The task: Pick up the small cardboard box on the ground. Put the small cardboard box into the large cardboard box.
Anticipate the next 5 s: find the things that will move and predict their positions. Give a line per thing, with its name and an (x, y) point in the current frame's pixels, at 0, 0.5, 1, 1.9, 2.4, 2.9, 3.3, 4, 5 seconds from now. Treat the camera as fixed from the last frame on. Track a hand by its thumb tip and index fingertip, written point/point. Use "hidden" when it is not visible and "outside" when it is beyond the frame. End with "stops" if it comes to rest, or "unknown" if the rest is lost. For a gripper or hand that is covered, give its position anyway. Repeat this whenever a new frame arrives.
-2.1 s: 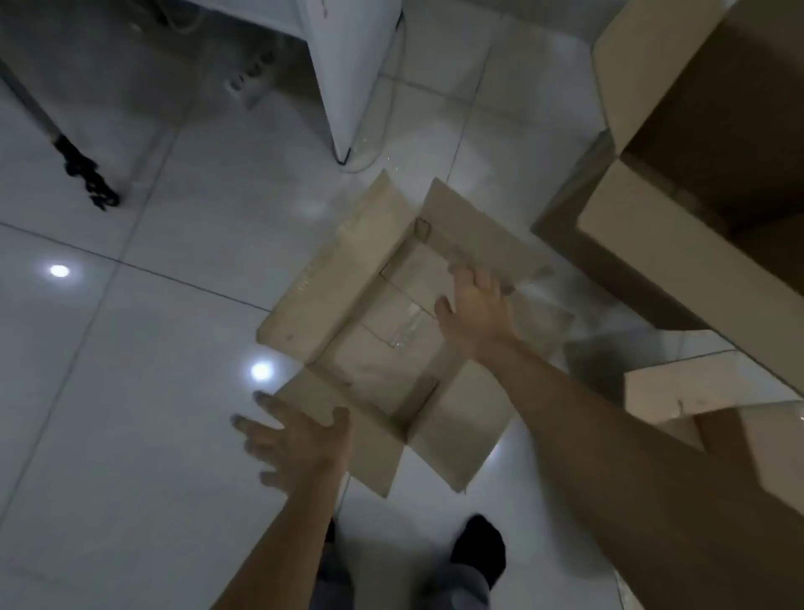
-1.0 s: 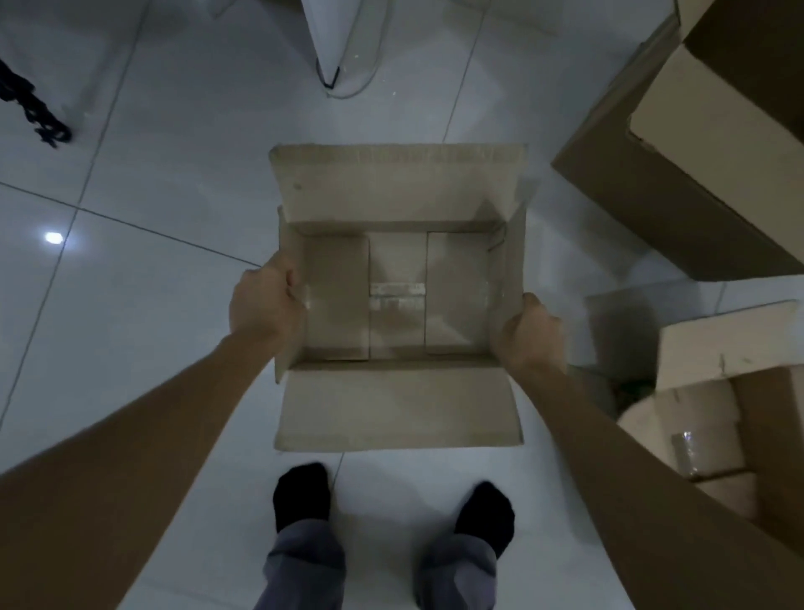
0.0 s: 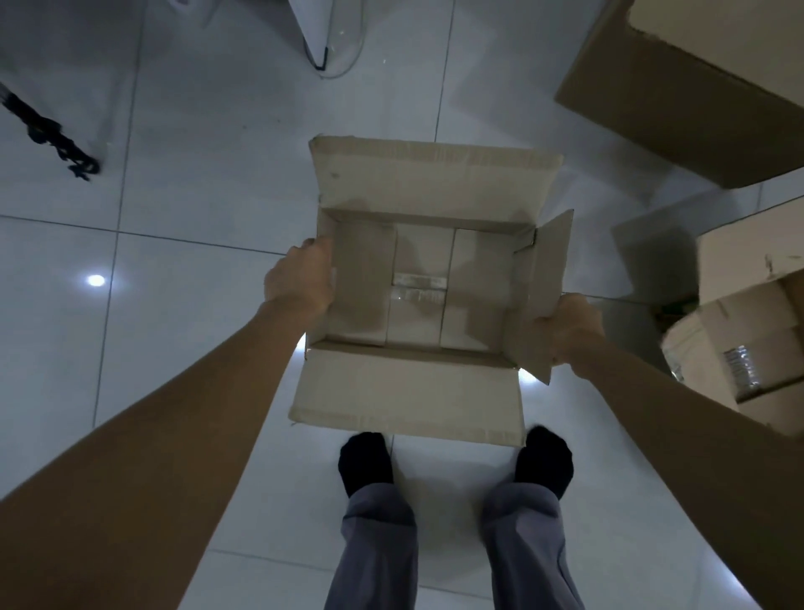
small pale cardboard box: (421, 291) (449, 295) stops
small brown cardboard box with taped flaps: (751, 352) (751, 352) (751, 352) (768, 382) (750, 364) (741, 349) (740, 342) (739, 335) (739, 335)
left hand: (319, 273)/(322, 260) (589, 324)/(562, 302) (782, 409)/(785, 398) (750, 314)/(719, 301) (691, 391)/(690, 390) (675, 403)/(679, 405) (678, 389)/(663, 377) outside outside
right hand: (543, 319)/(544, 321) (727, 394)/(728, 393) outside outside outside outside outside outside outside

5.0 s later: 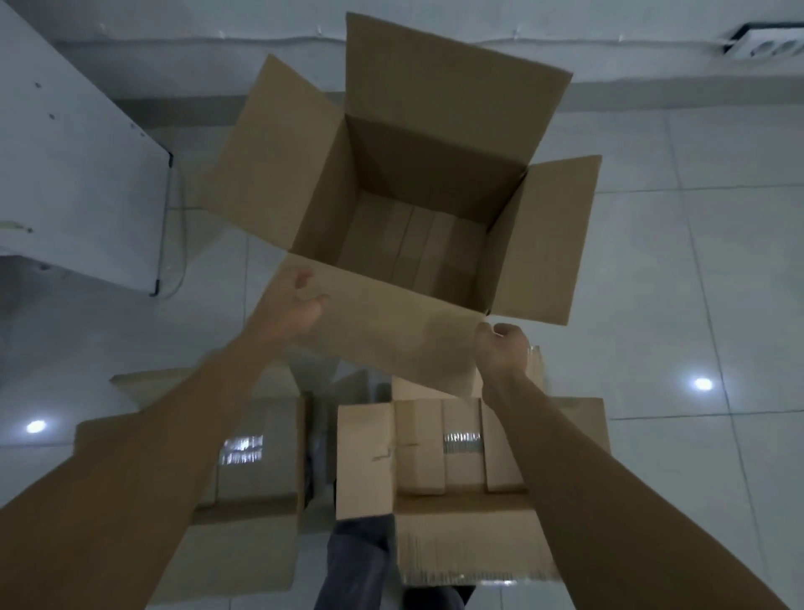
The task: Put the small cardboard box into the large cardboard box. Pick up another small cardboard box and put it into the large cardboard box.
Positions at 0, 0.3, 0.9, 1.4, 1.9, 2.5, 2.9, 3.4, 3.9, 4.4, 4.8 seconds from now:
small pale cardboard box: (232, 459) (232, 459) (232, 459) (232, 459) (232, 459) (232, 459) (232, 459) (209, 470) (130, 588) outside outside
large cardboard box: (412, 214) (418, 216) (398, 218) (342, 231) (336, 234) (347, 243) stops
left hand: (328, 293)/(312, 271) (313, 264)/(294, 259) (280, 264)/(277, 265) (237, 313)/(227, 310) (233, 317)/(210, 328) (93, 484)/(111, 461) (47, 561)/(4, 527) (98, 513)/(88, 496) outside outside outside
right hand: (484, 323)/(496, 326) (475, 308)/(488, 322) (454, 296)/(456, 305) (417, 292)/(430, 296) (416, 303)/(445, 307) (266, 464)/(302, 427) (229, 490)/(264, 465) (280, 483)/(294, 467) (220, 595)/(235, 565) outside outside/(36, 569)

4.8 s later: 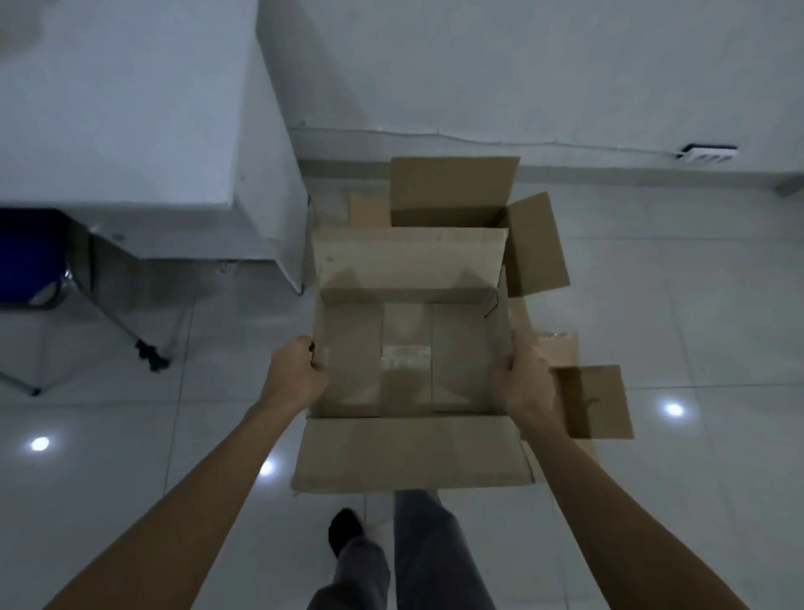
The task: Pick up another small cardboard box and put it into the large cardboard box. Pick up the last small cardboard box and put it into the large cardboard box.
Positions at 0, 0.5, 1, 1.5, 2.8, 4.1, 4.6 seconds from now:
small pale cardboard box: (407, 357) (458, 252) (457, 239) (446, 260) (455, 263) stops
small brown cardboard box with taped flaps: (572, 400) (572, 400) (572, 400) (572, 400) (572, 400) (572, 400) (550, 407)
left hand: (309, 367)/(314, 367) (393, 250)/(399, 248) (406, 246)/(410, 244) (410, 270)/(408, 267) (469, 320)/(461, 299) (483, 411)/(453, 408) (503, 416)/(498, 407)
right hand: (506, 357)/(501, 343) (536, 253)/(536, 243) (521, 245)/(523, 230) (500, 262)/(500, 250) (552, 315)/(550, 310) (596, 408)/(602, 410) (608, 412)/(611, 400)

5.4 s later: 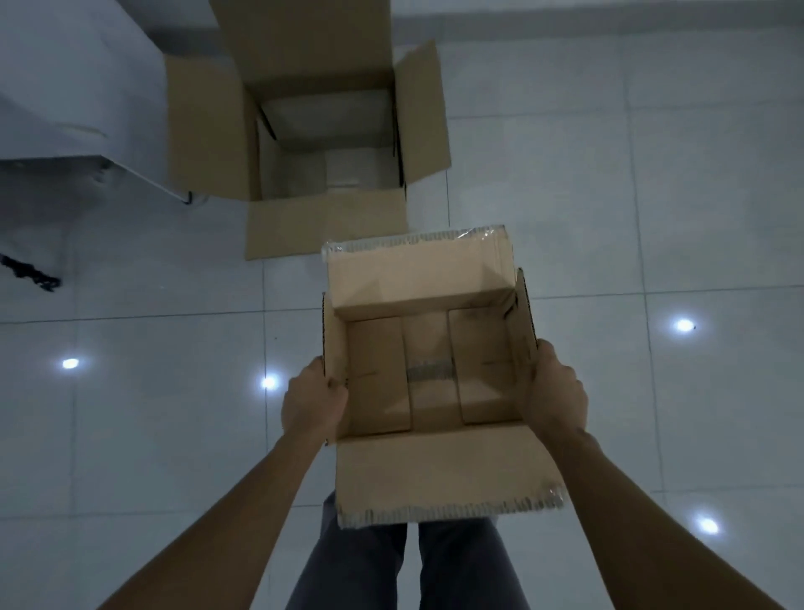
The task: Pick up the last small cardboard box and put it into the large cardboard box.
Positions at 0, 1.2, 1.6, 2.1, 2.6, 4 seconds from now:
small brown cardboard box with taped flaps: (430, 370) (300, 108) (306, 108) (317, 130) (321, 148) (299, 120)
left hand: (329, 386)/(335, 387) (211, 130)/(214, 131) (238, 102)/(235, 104) (265, 149)/(259, 139) (282, 173)/(269, 139) (292, 173)/(255, 153)
right hand: (534, 370)/(535, 361) (379, 116)/(379, 112) (375, 91)/(371, 85) (381, 132)/(378, 125) (378, 156)/(383, 126) (320, 158)/(379, 143)

